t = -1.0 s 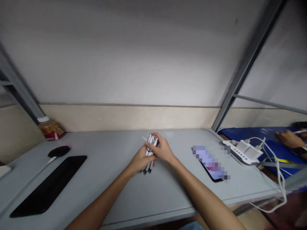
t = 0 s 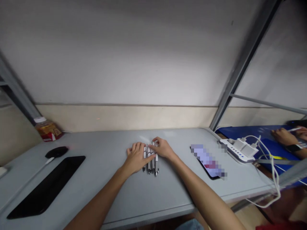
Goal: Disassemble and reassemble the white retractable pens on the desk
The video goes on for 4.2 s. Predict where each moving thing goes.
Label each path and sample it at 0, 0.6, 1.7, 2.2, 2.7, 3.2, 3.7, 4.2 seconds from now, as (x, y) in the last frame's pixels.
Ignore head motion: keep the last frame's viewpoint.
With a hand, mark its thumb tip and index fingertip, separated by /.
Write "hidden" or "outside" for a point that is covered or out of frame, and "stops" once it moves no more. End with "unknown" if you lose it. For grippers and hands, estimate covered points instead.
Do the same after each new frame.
white retractable pen: hidden (159, 160) (159, 158) (165, 149) (165, 151) (168, 163) (161, 148) (154, 146)
left hand: (154, 156)/(147, 150) (152, 153)/(148, 145) (151, 155)/(152, 147) (157, 161)/(159, 152) (158, 164)/(160, 155) (154, 163)/(157, 157) (158, 157)/(157, 150) (150, 149)/(152, 147)
right hand: (149, 146)/(153, 142) (158, 150)/(156, 143) (156, 145)/(156, 142) (163, 133)/(164, 132) (162, 134)/(163, 133) (159, 152)/(158, 150) (160, 137)/(161, 136) (160, 144)/(162, 149)

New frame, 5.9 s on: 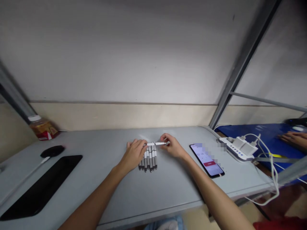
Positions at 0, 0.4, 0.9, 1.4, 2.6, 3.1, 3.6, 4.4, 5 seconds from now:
left hand: (147, 147)/(148, 147) (146, 146)/(146, 150) (144, 145)/(147, 144) (143, 145)/(147, 145) (146, 146)/(147, 148) (145, 146)/(147, 148) (146, 147)/(148, 147) (144, 148)/(145, 153) (147, 146)/(148, 147)
right hand: (159, 146)/(160, 143) (161, 146)/(159, 144) (168, 140)/(165, 139) (165, 140)/(161, 139) (160, 144)/(161, 148) (160, 146)/(160, 145) (160, 143)/(161, 147) (157, 144)/(162, 153) (160, 139)/(161, 148)

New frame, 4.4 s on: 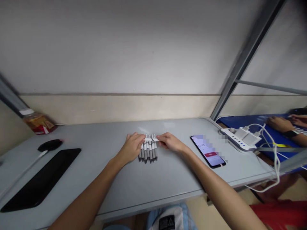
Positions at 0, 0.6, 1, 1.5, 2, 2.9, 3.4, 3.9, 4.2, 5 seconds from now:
bunch of white retractable pens: (148, 149) (148, 149) (148, 149) (148, 149) (148, 149) (150, 149) (149, 149) (149, 149) (147, 149) (141, 150)
white retractable pen: (152, 140) (154, 135) (154, 138) (155, 138) (153, 137) (176, 133) (175, 134) (175, 134) (175, 135) (179, 150)
left hand: (143, 140)/(144, 145) (146, 139)/(147, 139) (144, 139)/(143, 145) (147, 139)/(148, 141) (144, 139)/(146, 143) (156, 151)/(159, 145) (156, 153)/(159, 144) (155, 153)/(158, 143) (153, 153)/(155, 143) (145, 152)/(148, 145)
right hand: (157, 136)/(162, 145) (160, 131)/(161, 140) (158, 133)/(163, 142) (160, 132)/(163, 142) (159, 133)/(164, 143) (174, 120)/(174, 117) (173, 121)/(172, 118) (174, 121)/(173, 119) (172, 122)/(171, 122) (175, 138)/(174, 136)

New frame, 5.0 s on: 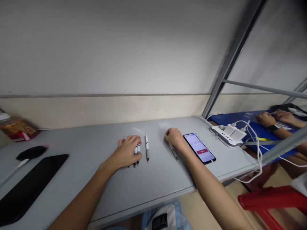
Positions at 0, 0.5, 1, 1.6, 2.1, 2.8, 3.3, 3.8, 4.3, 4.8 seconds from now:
white retractable pen: (172, 149) (172, 147) (171, 145) (170, 141) stops
white retractable pen: (147, 148) (147, 148) (148, 146) (145, 139) (146, 144) (147, 140) (146, 141) (147, 141) (145, 141) (150, 136)
left hand: (138, 153)/(141, 146) (140, 151)/(143, 145) (153, 154)/(150, 155) (140, 140)/(143, 141) (140, 144)/(141, 148) (145, 144)/(146, 142) (142, 141)/(142, 146) (143, 142)/(144, 144) (141, 141)/(141, 147) (140, 141)/(145, 138)
right hand: (168, 137)/(167, 136) (168, 134)/(168, 133) (161, 136)/(160, 131) (147, 145)/(145, 140) (145, 147)/(150, 152) (151, 142)/(147, 140) (149, 142)/(146, 140) (151, 142)/(147, 141) (148, 142)/(144, 141) (156, 136)/(153, 135)

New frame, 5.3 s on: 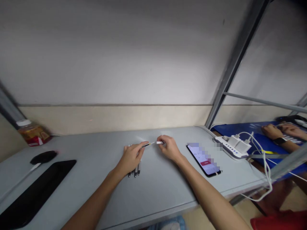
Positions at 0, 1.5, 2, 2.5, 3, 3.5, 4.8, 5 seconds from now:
white retractable pen: (155, 142) (151, 150) (151, 149) (150, 146) (150, 147) (149, 146) (150, 146) (152, 142)
left hand: (143, 149)/(149, 145) (147, 151)/(147, 154) (146, 151)/(147, 153) (143, 149)/(144, 152) (143, 149)/(144, 152) (143, 149)/(144, 153) (140, 148)/(140, 154) (145, 150)/(146, 150)
right hand: (162, 145)/(158, 144) (153, 151)/(150, 149) (153, 152)/(151, 146) (156, 149)/(156, 146) (158, 145)/(158, 150) (157, 147)/(156, 146) (157, 140)/(160, 150) (161, 136)/(161, 142)

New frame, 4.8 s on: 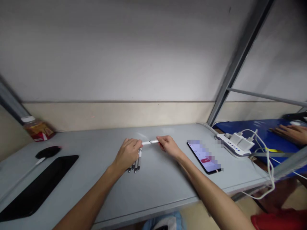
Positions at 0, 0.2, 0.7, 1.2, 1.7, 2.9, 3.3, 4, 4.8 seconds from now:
white retractable pen: (149, 142) (152, 139) (176, 139) (174, 140) (179, 144) (178, 154) (178, 154) (180, 159) (180, 159)
white retractable pen: (140, 158) (140, 158) (140, 157) (148, 157) (149, 155) (147, 144) (148, 144) stops
left hand: (139, 145)/(140, 151) (145, 147)/(145, 146) (140, 151)/(141, 149) (145, 152)/(143, 150) (153, 160)/(154, 157) (147, 150)/(149, 150) (146, 150)/(148, 149) (146, 149)/(148, 148) (143, 145)/(145, 146)
right hand: (157, 137)/(160, 147) (161, 133)/(160, 139) (174, 125)/(174, 124) (173, 125)/(174, 125) (173, 130)/(172, 132) (177, 143)/(174, 140) (173, 142)/(173, 139) (169, 141)/(171, 136) (155, 142)/(155, 151)

